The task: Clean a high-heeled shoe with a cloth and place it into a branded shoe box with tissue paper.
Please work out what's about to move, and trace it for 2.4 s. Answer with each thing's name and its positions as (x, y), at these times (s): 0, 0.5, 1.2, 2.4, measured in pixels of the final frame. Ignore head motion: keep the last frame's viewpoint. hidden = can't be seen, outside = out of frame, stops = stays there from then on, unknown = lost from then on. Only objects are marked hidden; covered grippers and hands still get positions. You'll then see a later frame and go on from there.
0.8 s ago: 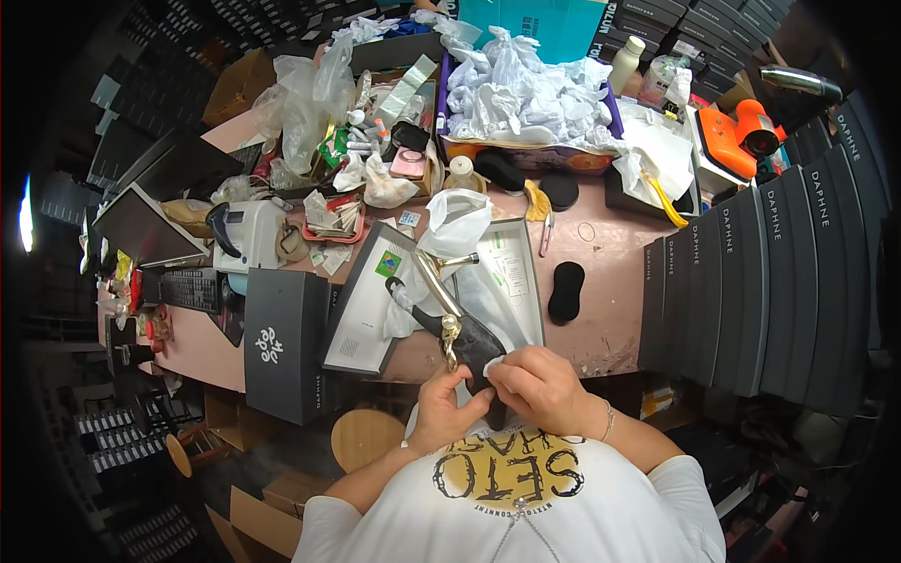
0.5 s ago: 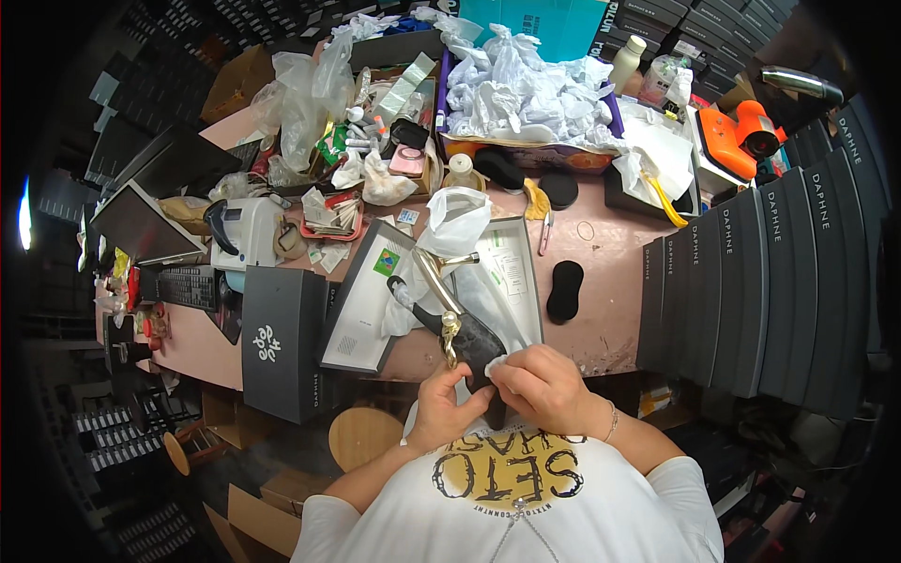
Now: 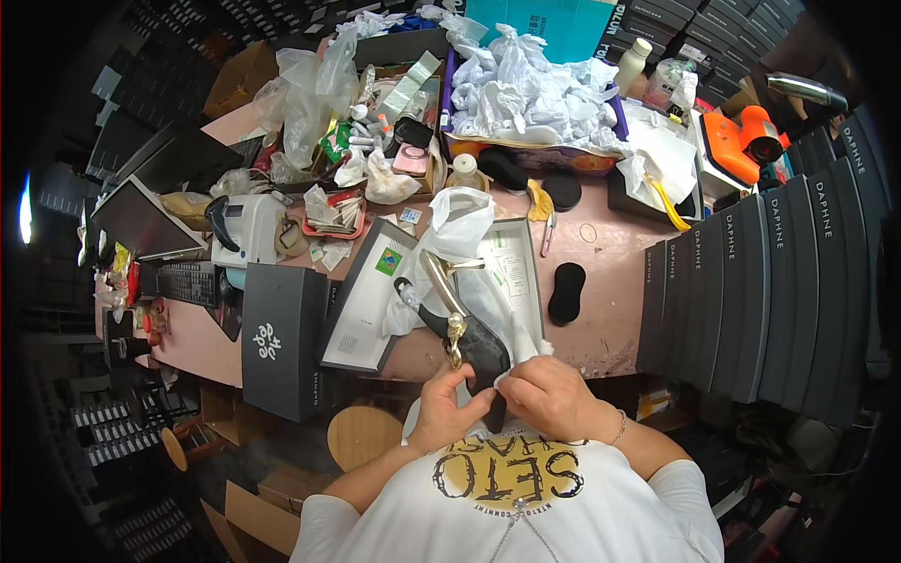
small white cleaning cloth: (503, 377) (497, 363) (496, 359) (503, 375)

